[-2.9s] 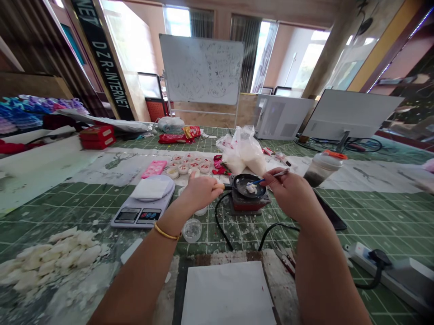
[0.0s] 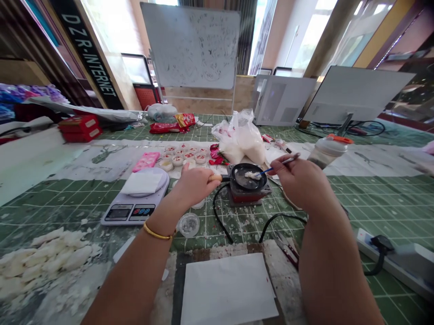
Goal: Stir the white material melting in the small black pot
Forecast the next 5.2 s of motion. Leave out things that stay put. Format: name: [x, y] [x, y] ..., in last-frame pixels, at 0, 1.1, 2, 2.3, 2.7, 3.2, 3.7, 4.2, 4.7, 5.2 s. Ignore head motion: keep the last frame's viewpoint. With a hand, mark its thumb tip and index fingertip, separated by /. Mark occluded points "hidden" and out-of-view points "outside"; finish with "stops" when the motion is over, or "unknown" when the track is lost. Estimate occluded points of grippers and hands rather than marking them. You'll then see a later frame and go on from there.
right hand: [274, 163]/[273, 172] [277, 163]/[274, 171] [277, 164]/[274, 172] [276, 165]/[272, 172] [273, 167]/[271, 175] [268, 164]/[264, 169] [269, 165]/[266, 172] [274, 165]/[270, 173] [276, 165]/[273, 173] [275, 167]/[274, 176]

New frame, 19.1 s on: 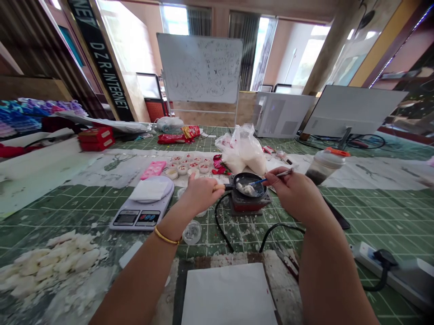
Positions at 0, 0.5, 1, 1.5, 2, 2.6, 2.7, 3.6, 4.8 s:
thin blue stirring tool: [271, 177] [267, 179] [265, 180] [263, 176] [269, 177] [271, 177] [270, 177] [262, 178] [267, 178]
right hand: [267, 176]/[264, 184] [264, 178]/[260, 185] [264, 178]/[261, 184] [258, 176]/[255, 180] [268, 176]/[264, 181] [268, 175]/[265, 181] [267, 175]/[265, 182] [261, 176]/[257, 182] [266, 177]/[263, 182]

